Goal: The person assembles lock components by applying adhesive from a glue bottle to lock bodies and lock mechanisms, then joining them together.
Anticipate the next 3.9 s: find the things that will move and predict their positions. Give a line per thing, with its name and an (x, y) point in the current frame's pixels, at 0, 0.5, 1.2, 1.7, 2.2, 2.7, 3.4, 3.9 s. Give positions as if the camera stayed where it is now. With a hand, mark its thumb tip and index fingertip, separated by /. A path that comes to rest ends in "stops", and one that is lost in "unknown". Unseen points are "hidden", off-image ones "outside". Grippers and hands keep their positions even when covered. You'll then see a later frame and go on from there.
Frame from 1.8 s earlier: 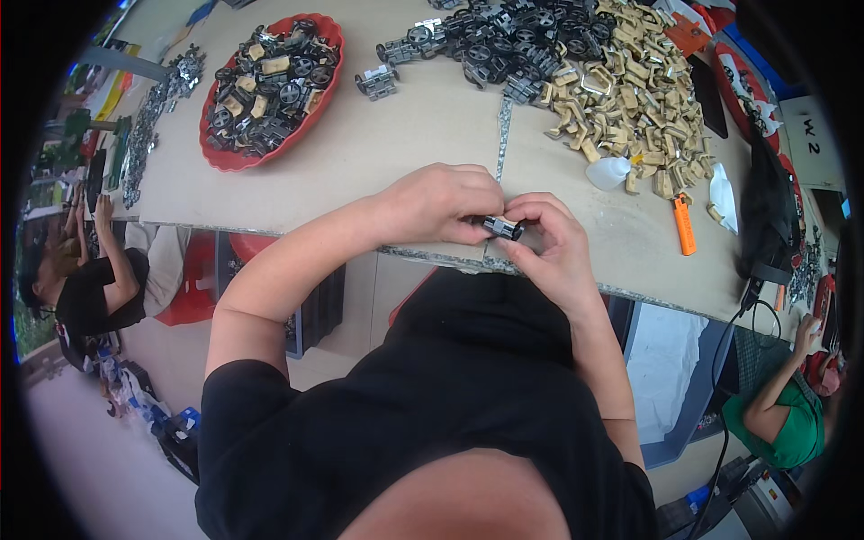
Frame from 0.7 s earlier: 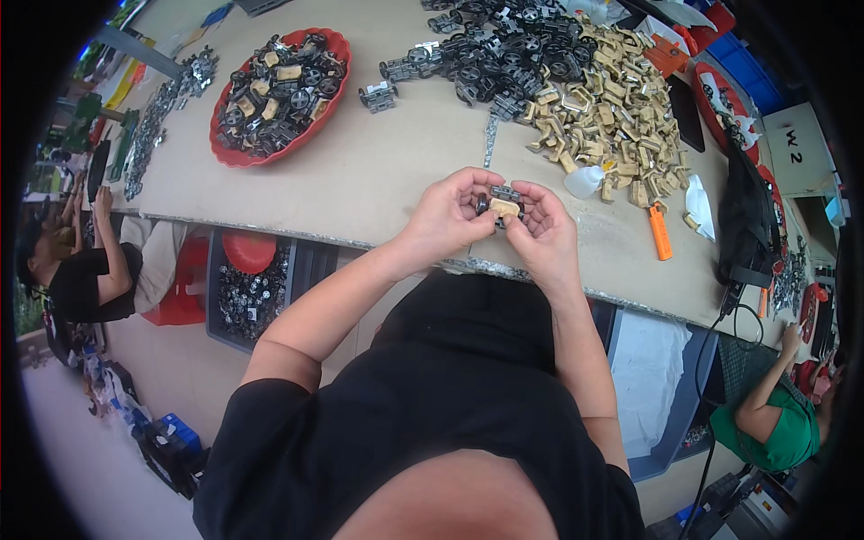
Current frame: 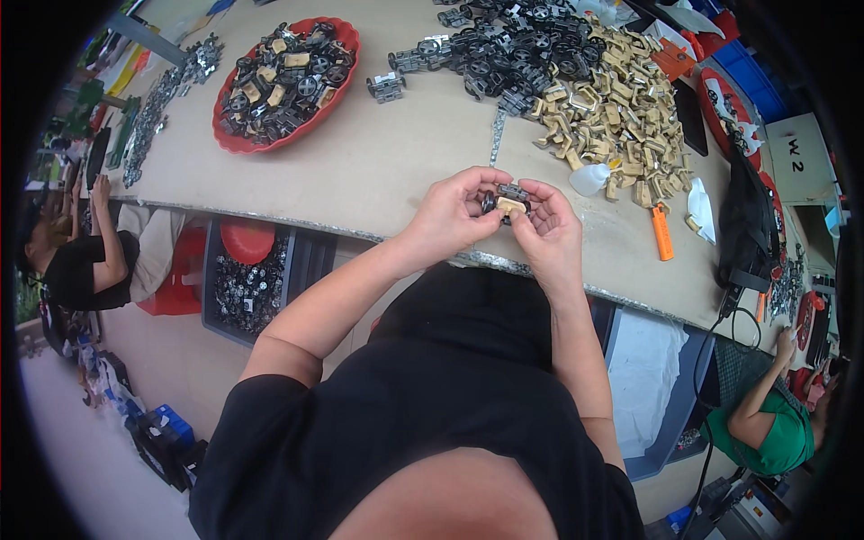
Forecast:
black and gold lock assembly: (509, 204) (506, 199) (506, 200) (508, 200) (273, 86) (260, 108) (242, 140) (242, 140)
white glue bottle: (591, 177) (591, 177) (591, 177) (591, 177) (591, 177) (591, 177) (594, 183) (599, 195)
left hand: (501, 218)/(510, 183) (500, 212)/(508, 180) (502, 210)/(509, 181) (504, 214)/(514, 186) (270, 101)/(257, 79) (336, 65)/(337, 43) (498, 169)/(495, 144) (508, 171)/(505, 158)
right hand: (515, 212)/(522, 185) (509, 212)/(518, 181) (510, 212)/(521, 183) (517, 210)/(524, 185) (520, 208)/(530, 180) (585, 207)/(595, 202) (591, 188)/(607, 176) (599, 198)/(607, 179)

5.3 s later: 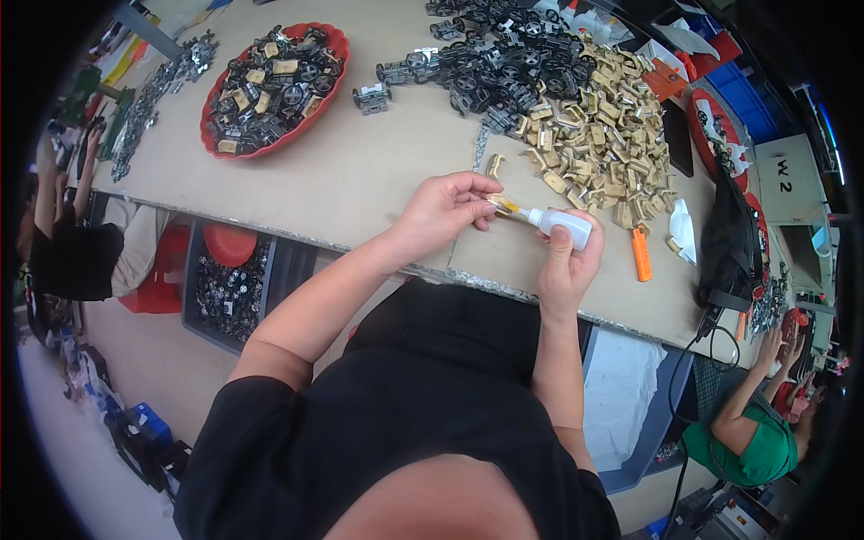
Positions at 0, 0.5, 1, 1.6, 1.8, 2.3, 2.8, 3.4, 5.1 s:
white glue bottle: (563, 227) (562, 226) (563, 226) (564, 226) (563, 227) (569, 226) (566, 225) (563, 225) (552, 195)
gold lock body: (497, 204) (496, 205) (497, 205) (494, 202) (494, 202) (495, 203) (496, 204) (495, 200) (529, 220)
left hand: (493, 209)/(502, 195) (493, 208)/(503, 195) (491, 210)/(503, 195) (489, 207)/(501, 191) (489, 206)/(500, 191) (490, 206)/(500, 193) (493, 209)/(504, 194) (490, 203)/(500, 190) (509, 214)/(523, 194)

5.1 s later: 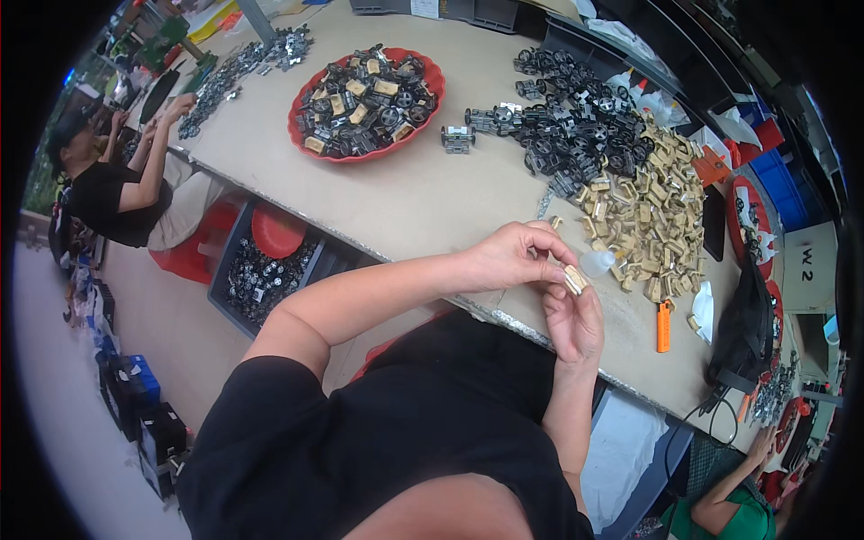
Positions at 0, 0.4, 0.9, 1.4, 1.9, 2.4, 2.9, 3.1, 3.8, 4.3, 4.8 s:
gold lock body: (574, 279) (572, 280) (566, 279) (561, 282) (552, 277) (543, 275) (545, 269) (543, 267) (537, 269) (528, 280) (521, 283)
black metal lock mechanism: (458, 139) (466, 138) (484, 149) (499, 200) (494, 206) (548, 275) (548, 267) (546, 266) (540, 269) (527, 283) (520, 284)
left hand: (558, 271)/(573, 256) (458, 152)/(456, 139) (477, 156)/(462, 143) (482, 228)/(492, 205) (496, 218)/(510, 198) (534, 277)/(548, 254) (534, 270)/(550, 247) (533, 273)/(547, 247) (522, 277)/(537, 251) (509, 285)/(531, 262) (504, 293)/(520, 274)
right hand: (595, 288)/(564, 262) (592, 289)/(572, 265) (587, 289)/(568, 266) (578, 292)/(565, 269) (556, 293)/(560, 264) (545, 295)/(556, 266) (547, 289)/(544, 269) (545, 289)/(544, 269) (522, 302)/(536, 274) (517, 307)/(532, 280) (516, 304)/(529, 284)

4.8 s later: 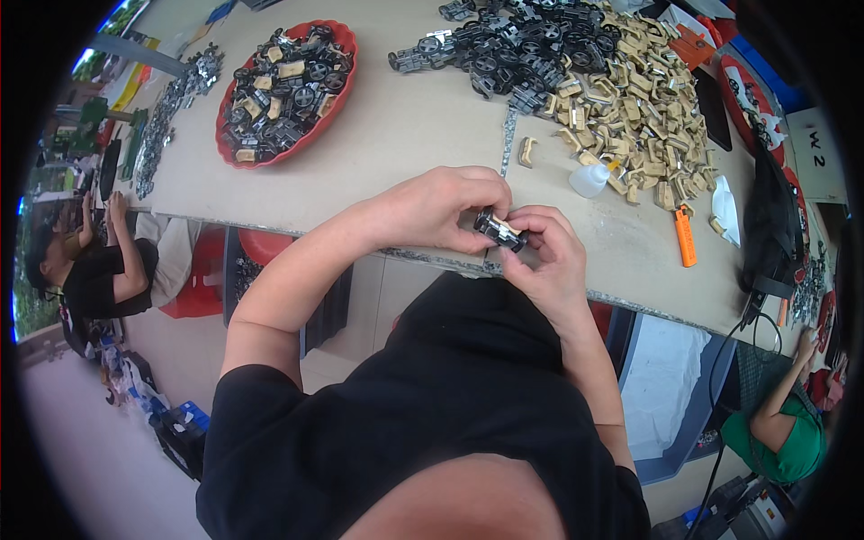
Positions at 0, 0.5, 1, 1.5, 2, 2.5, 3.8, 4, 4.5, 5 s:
gold lock body: (505, 225) (498, 232) (496, 235) (499, 218) (521, 215) stops
black metal lock mechanism: (499, 231) (493, 239) (491, 240) (503, 228) (515, 204) (515, 210) (513, 207) (514, 208) (516, 205) (515, 220)
left hand: (489, 243)/(500, 217) (482, 252)/(492, 228) (480, 253)/(490, 232) (469, 238)/(485, 227) (504, 231)/(518, 191) (508, 231)/(518, 195) (510, 224)/(518, 193) (515, 224)/(517, 195) (509, 225)/(518, 191) (513, 182)/(519, 207)
right hand: (506, 251)/(515, 224) (503, 257)/(512, 232) (505, 257)/(507, 234) (510, 246)/(517, 207) (527, 225)/(534, 190) (522, 230)/(533, 196) (519, 226)/(532, 194) (519, 226)/(531, 195) (521, 226)/(533, 194) (542, 205)/(529, 211)

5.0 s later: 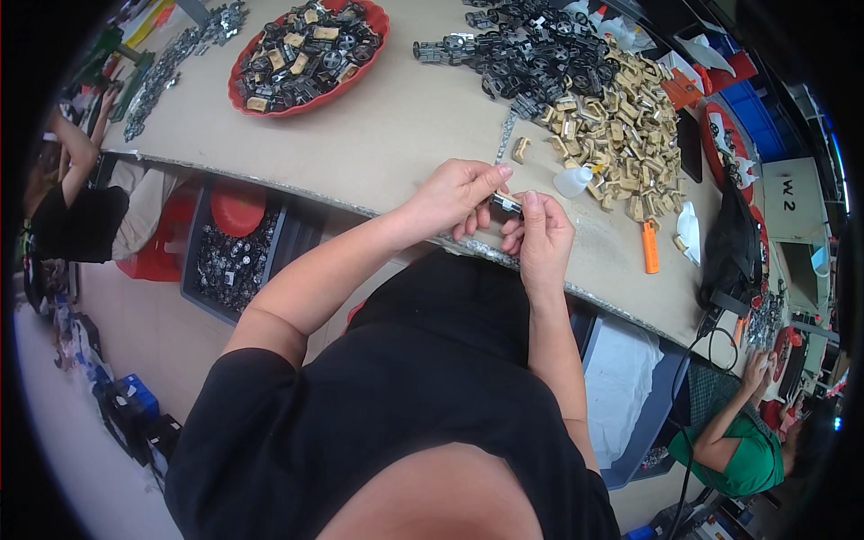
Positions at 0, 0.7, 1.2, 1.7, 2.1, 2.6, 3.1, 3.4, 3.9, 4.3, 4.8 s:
white glue bottle: (574, 181) (574, 181) (574, 181) (574, 181) (574, 181) (602, 198) (595, 210) (590, 213) stops
gold lock body: (508, 200) (507, 199) (473, 154) (288, 49) (272, 64) stops
gold lock body: (521, 150) (521, 150) (521, 150) (521, 150) (521, 158) (527, 166) (528, 183) (527, 184) (526, 185) (525, 186) hidden
black metal lock mechanism: (505, 205) (502, 195) (466, 152) (283, 55) (273, 68) stops
left hand: (509, 171)/(507, 198) (502, 208)/(513, 189) (463, 162)/(462, 132) (307, 55)/(304, 36) (517, 160)/(537, 157) (529, 174)/(538, 164) (527, 192)/(534, 164) (527, 191)/(533, 158) unknown
right hand: (530, 197)/(516, 202) (510, 210)/(522, 189) (522, 210)/(535, 188) (533, 210)/(542, 193) (580, 198)/(605, 186) (607, 202)/(609, 187) (600, 211)/(603, 198) (592, 216)/(598, 203) (587, 214)/(595, 203) stops

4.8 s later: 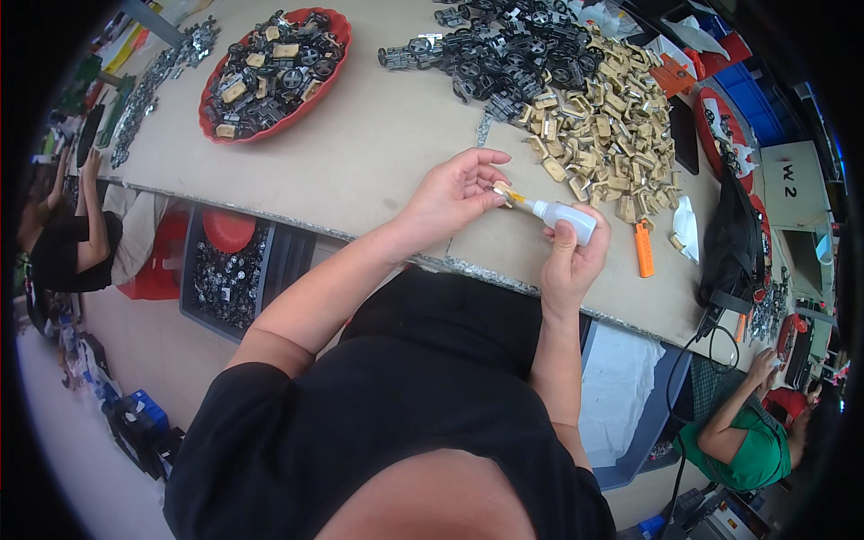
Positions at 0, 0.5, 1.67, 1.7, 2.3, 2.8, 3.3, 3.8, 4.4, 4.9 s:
white glue bottle: (567, 221) (570, 220) (607, 217) (611, 218) (623, 211) stops
gold lock body: hidden hidden (502, 190) (501, 190) (547, 214) (573, 213) (577, 213) (570, 208) (536, 182) (524, 181)
black metal lock mechanism: (502, 108) (502, 108) (502, 108) (502, 108) (502, 108) (502, 108) (508, 109) (483, 129) (481, 127) (511, 172)
right hand: (566, 221)/(577, 207) (568, 221)/(580, 206) (608, 221)/(616, 208) (610, 221)/(618, 209) (617, 211)/(636, 207) (589, 225)/(572, 201) (596, 224)/(579, 203) (582, 220)/(576, 199) (551, 191)/(541, 171) (535, 197)/(540, 171)

